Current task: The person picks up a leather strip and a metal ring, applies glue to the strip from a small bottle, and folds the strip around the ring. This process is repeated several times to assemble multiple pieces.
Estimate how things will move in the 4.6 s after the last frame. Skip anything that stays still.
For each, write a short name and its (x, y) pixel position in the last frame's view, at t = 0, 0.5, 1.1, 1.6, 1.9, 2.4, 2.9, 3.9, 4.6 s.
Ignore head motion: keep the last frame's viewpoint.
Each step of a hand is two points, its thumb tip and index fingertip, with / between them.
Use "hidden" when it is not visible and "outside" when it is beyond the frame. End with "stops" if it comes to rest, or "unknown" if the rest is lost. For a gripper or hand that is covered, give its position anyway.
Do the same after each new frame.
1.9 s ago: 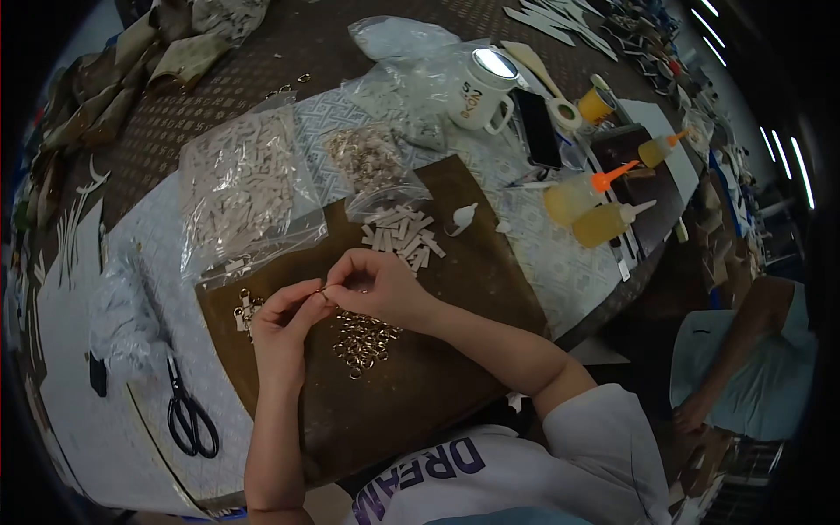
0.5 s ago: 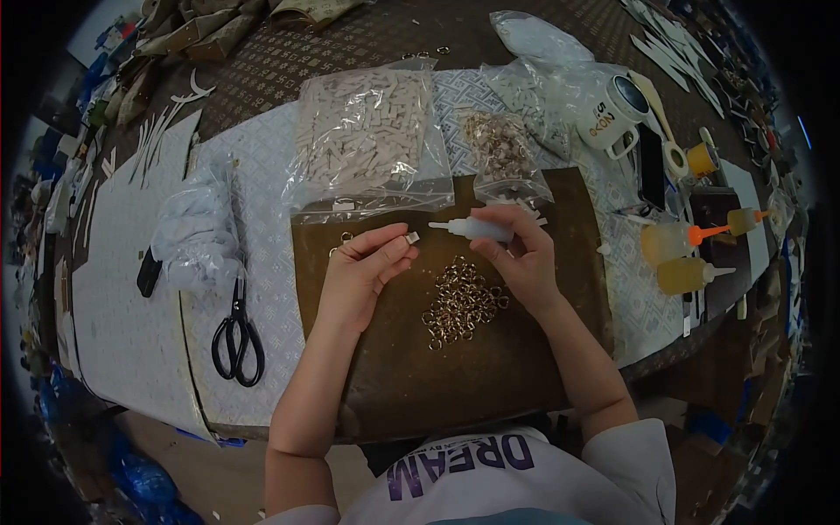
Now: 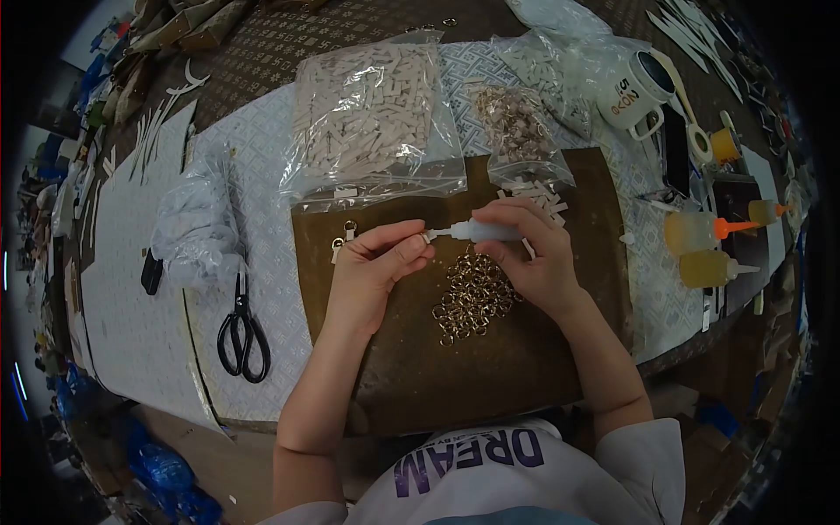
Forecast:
small white glue bottle: (479, 231) (482, 234) (485, 230) (484, 232) (492, 224) (549, 185) (555, 201) (524, 227) (561, 226)
right hand: (484, 246)/(483, 216) (488, 246)/(483, 220) (490, 242)/(487, 214) (489, 244)/(486, 216) (492, 239)/(493, 209) (569, 186)/(533, 164) (526, 211)/(525, 190) (509, 218)/(512, 207) (524, 199)/(523, 192)

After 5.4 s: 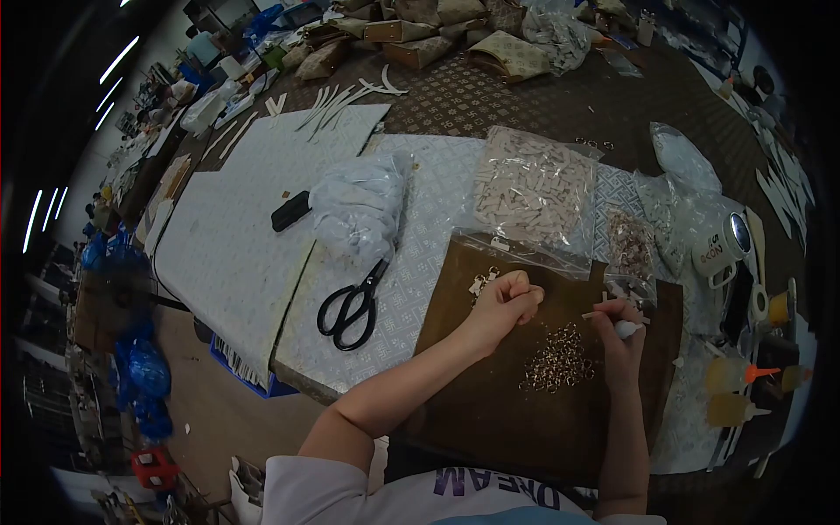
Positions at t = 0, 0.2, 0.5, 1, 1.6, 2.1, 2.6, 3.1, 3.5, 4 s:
small white glue bottle: (627, 328) (631, 328) (610, 334) (596, 341) (625, 326) (619, 328) (610, 324) stops
gold ring with folded leather strip: hidden hidden (559, 303) (563, 320) hidden hidden hidden hidden hidden hidden
beige leather strip: (588, 315) (592, 311) (573, 314) (567, 324) (589, 305) (582, 306) (575, 309) (574, 313) stops
left hand: (541, 296)/(511, 299) (540, 296)/(511, 298) (552, 307)/(553, 297) (557, 320)/(565, 312) (540, 303)/(546, 295) (560, 346)/(569, 333) (563, 343)/(568, 332) (557, 340)/(562, 333) (555, 323)/(561, 316) (554, 312)/(562, 304)
right hand: (599, 314)/(599, 310) (601, 312)/(600, 310) (582, 323)/(583, 315) (571, 330)/(573, 325) (598, 311)/(597, 301) (592, 316)/(591, 308) (583, 316)/(582, 311) (584, 317)/(582, 313) stops

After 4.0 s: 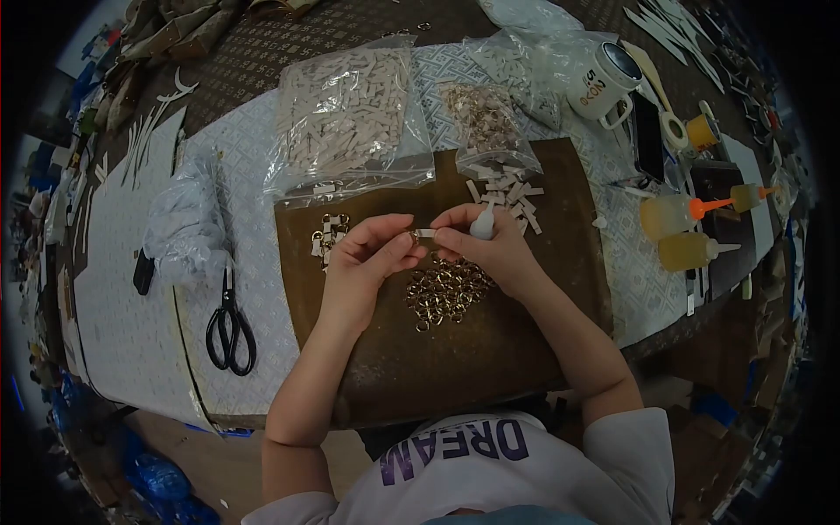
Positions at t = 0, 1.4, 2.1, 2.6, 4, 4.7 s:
small white glue bottle: (483, 224) (477, 243) (452, 205) (448, 222) (468, 191) (478, 183)
beige leather strip: (427, 234) (426, 244) (396, 223) (398, 228) (404, 234) (404, 237)
gold metal ring: (415, 236) (423, 243) (391, 224) (394, 228) (400, 233) hidden
left hand: (401, 240)/(408, 225) (417, 249)/(419, 230) (384, 230)/(387, 216) (383, 231)/(387, 219) (392, 237)/(394, 224) (393, 236)/(383, 233)
right hand: (444, 233)/(439, 229) (436, 248)/(442, 244) (453, 222)/(451, 193) (448, 239)/(442, 207) (488, 192)/(463, 176) (489, 195)/(471, 167)

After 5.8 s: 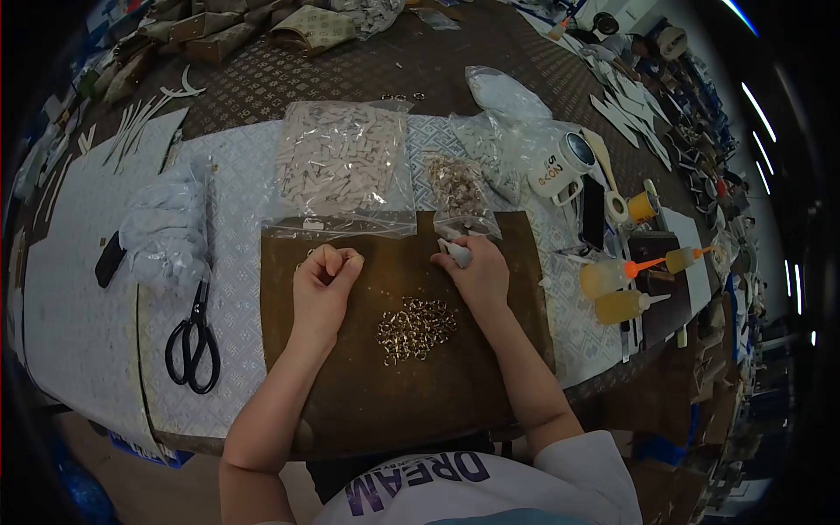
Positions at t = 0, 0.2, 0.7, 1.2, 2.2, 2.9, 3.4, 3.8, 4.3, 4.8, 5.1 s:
small white glue bottle: (458, 253) (457, 254) (455, 255) (454, 258) (441, 286) (512, 258) (520, 250) (547, 250) (484, 249) (454, 260) (449, 262)
beige leather strip: hidden hidden hidden hidden (410, 276) (498, 239) (496, 230) (523, 232) (449, 237) (413, 262) (409, 270)
gold metal ring: hidden hidden hidden hidden hidden hidden hidden hidden (436, 300) (400, 264) (401, 270)
left hand: (358, 261)/(332, 277) (363, 264)/(335, 280) (364, 265)/(335, 281) (354, 259)/(316, 276) (400, 290)/(406, 280) (421, 181)/(429, 174) (434, 150)/(428, 141) (478, 221)/(477, 215) (432, 309)/(429, 296) (392, 262)/(398, 251) (396, 268)/(404, 257)
right hand: (440, 257)/(458, 249) (448, 256)/(461, 249) (453, 260)/(462, 251) (451, 264)/(458, 251) (416, 291)/(420, 281) (495, 246)/(495, 236) (508, 238)/(502, 231) (534, 231)/(531, 223) (463, 243)/(458, 236) (428, 263)/(424, 257) (424, 270)/(419, 265)

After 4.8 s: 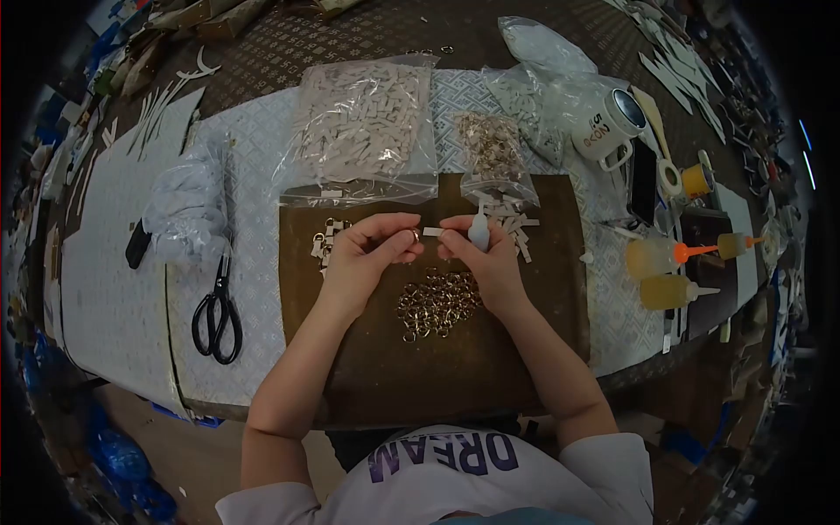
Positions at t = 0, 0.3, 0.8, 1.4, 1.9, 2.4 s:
small white glue bottle: (479, 231) (473, 234) (472, 241) (472, 242) (458, 224) (458, 232)
beige leather strip: (433, 232) (427, 242) (427, 245) (429, 244) (409, 226) (409, 229)
left hand: (406, 235)/(415, 221) (411, 241)/(422, 228) (418, 249)/(423, 233) (417, 249)/(420, 235) (395, 228)/(400, 218) (396, 229)/(400, 219)
right hand: (449, 235)/(446, 227) (444, 243)/(440, 236) (439, 252)/(441, 244) (439, 251)/(444, 244) (451, 240)/(457, 211) (450, 244)/(454, 216)

